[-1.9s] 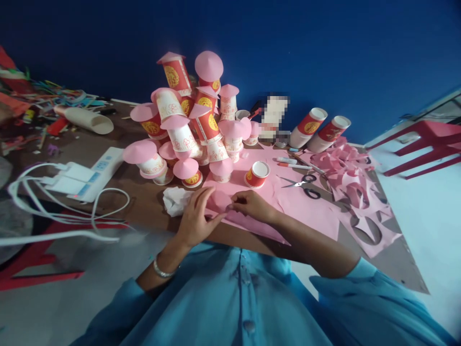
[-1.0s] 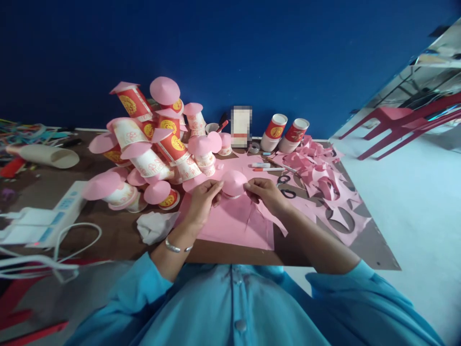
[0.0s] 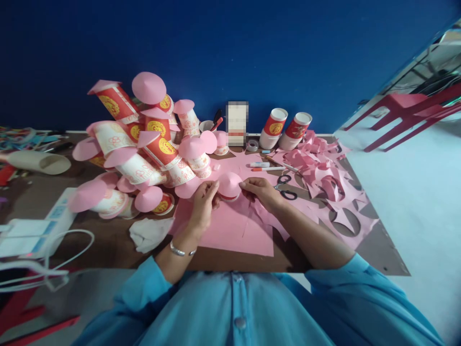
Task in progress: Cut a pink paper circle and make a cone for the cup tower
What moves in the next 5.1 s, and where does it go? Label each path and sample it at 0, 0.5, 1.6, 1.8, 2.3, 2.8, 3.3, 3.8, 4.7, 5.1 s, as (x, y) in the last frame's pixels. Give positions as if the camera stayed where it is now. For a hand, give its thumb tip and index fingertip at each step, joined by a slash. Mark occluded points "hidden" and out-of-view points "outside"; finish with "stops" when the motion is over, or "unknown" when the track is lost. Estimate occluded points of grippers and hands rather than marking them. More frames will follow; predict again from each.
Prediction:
pink paper cone: (229, 184) (229, 184) (230, 186) (231, 186) (231, 188) (232, 187) (234, 190) stops
left hand: (221, 182)/(216, 190) (224, 179)/(217, 187) (226, 182)/(217, 189) (226, 182)/(218, 189) (226, 184)/(217, 191) (226, 184)/(217, 192) (225, 188)/(219, 197) (224, 183)/(216, 195) (228, 184)/(220, 191) (230, 185)/(220, 191)
right hand: (238, 183)/(245, 193) (237, 177)/(245, 188) (236, 179)/(243, 188) (237, 180)/(243, 188) (238, 181)/(243, 189) (238, 181)/(244, 189) (239, 177)/(247, 188) (241, 176)/(246, 190) (239, 193)/(249, 200) (239, 193)/(250, 199)

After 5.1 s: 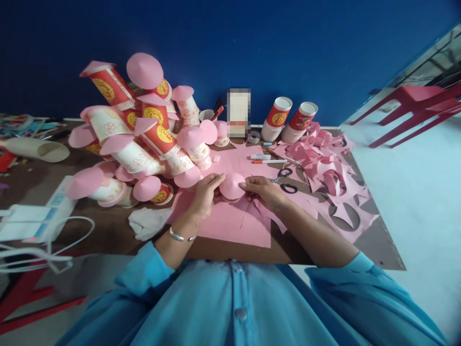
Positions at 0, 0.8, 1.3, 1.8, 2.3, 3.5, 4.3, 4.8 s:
left hand: (229, 176)/(219, 183) (219, 189)/(212, 194) (216, 197)/(211, 194) (219, 187)/(214, 186) (227, 176)/(220, 186) stops
right hand: (238, 184)/(249, 191) (246, 178)/(248, 167) (225, 193)/(228, 162) (227, 196)/(234, 161) (226, 196)/(231, 162) (226, 196)/(230, 165) (232, 193)/(237, 164) (248, 176)/(252, 160)

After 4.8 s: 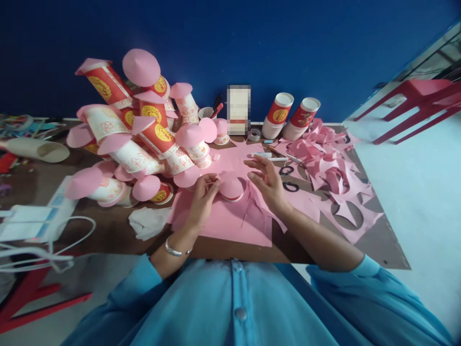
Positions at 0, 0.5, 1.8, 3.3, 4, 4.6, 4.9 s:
right hand: (248, 175)/(252, 158) (245, 182)/(246, 190) (243, 180)/(246, 187) (237, 178)/(245, 187) (238, 177)/(247, 186) (244, 175)/(250, 187) (237, 190)/(248, 195)

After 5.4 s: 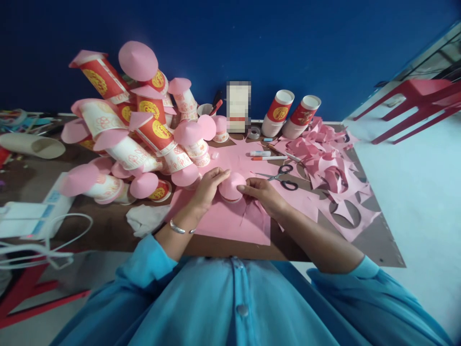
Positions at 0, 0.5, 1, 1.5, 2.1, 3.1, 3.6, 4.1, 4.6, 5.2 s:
short white cup with pink cone roof: (185, 176) (185, 176) (185, 176) (185, 176) (190, 182) (199, 186) (198, 187) (182, 184) stops
left hand: (231, 172)/(221, 180) (232, 168)/(225, 176) (234, 170)/(225, 178) (219, 179)/(217, 177) (224, 192)/(223, 174) (227, 195)/(226, 172) (231, 204)/(223, 176) (219, 204)/(214, 180) (226, 190)/(229, 168) (225, 192)/(228, 170)
right hand: (236, 186)/(247, 194) (239, 181)/(248, 192) (241, 179)/(249, 190) (228, 193)/(235, 160) (229, 195)/(233, 164) (230, 197)/(235, 166) (233, 200)/(241, 165) (238, 196)/(246, 165) (233, 196)/(242, 165) (227, 211)/(245, 172)

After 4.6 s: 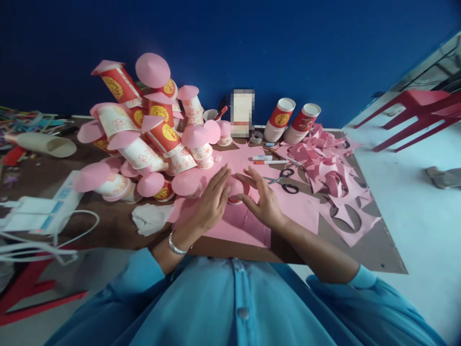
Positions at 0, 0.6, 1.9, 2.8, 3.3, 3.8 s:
pink paper cone: (236, 186) (237, 186) (236, 185) (232, 188) (218, 188) (159, 177)
red paper cup with gold emblem: (235, 200) hidden (234, 199) (230, 201) (221, 203) (171, 188)
left hand: (229, 191)/(233, 169) (228, 193)/(232, 171) (230, 193)/(234, 170) (237, 204)/(226, 178) (227, 202)/(212, 185) (180, 192)/(157, 175)
right hand: (236, 196)/(246, 167) (230, 212)/(248, 174) (235, 195)/(247, 163) (243, 195)/(254, 166) (252, 189)/(264, 164) (247, 193)/(251, 172)

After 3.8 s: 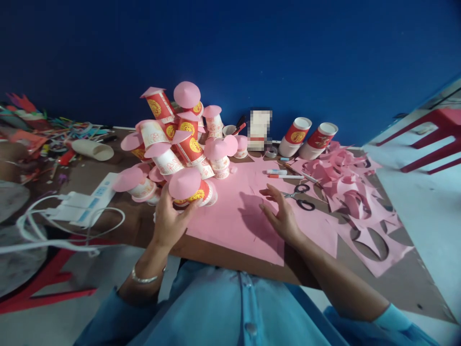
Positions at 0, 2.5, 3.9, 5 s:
pink paper cone: (184, 183) (99, 161) (104, 157) (104, 157)
red paper cup with gold emblem: (193, 194) (120, 174) stops
left hand: (199, 198)/(181, 181) (126, 179)/(104, 168) (258, 224)/(266, 214) (266, 218)/(265, 199)
right hand: (262, 205)/(266, 184) (258, 209)/(254, 199) (265, 179)/(260, 174) (255, 182)/(251, 177)

